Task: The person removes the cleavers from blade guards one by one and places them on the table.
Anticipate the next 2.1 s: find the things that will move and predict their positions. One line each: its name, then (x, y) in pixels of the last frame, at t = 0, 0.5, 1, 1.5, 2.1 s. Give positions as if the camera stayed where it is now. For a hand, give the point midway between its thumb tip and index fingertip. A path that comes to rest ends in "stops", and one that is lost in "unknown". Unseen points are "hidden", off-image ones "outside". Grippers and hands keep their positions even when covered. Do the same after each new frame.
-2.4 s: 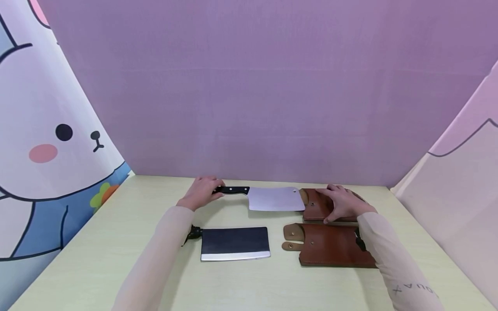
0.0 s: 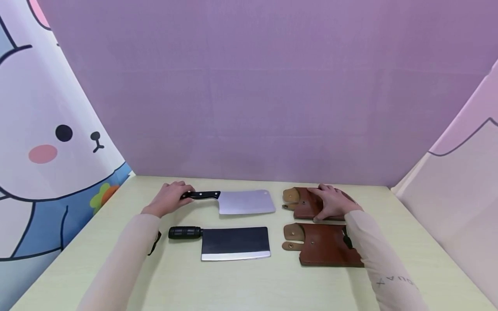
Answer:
silver cleaver with black riveted handle: (227, 200) (223, 202) (220, 204) (219, 206) (218, 207)
left hand: (192, 197) (188, 199) (185, 201) stops

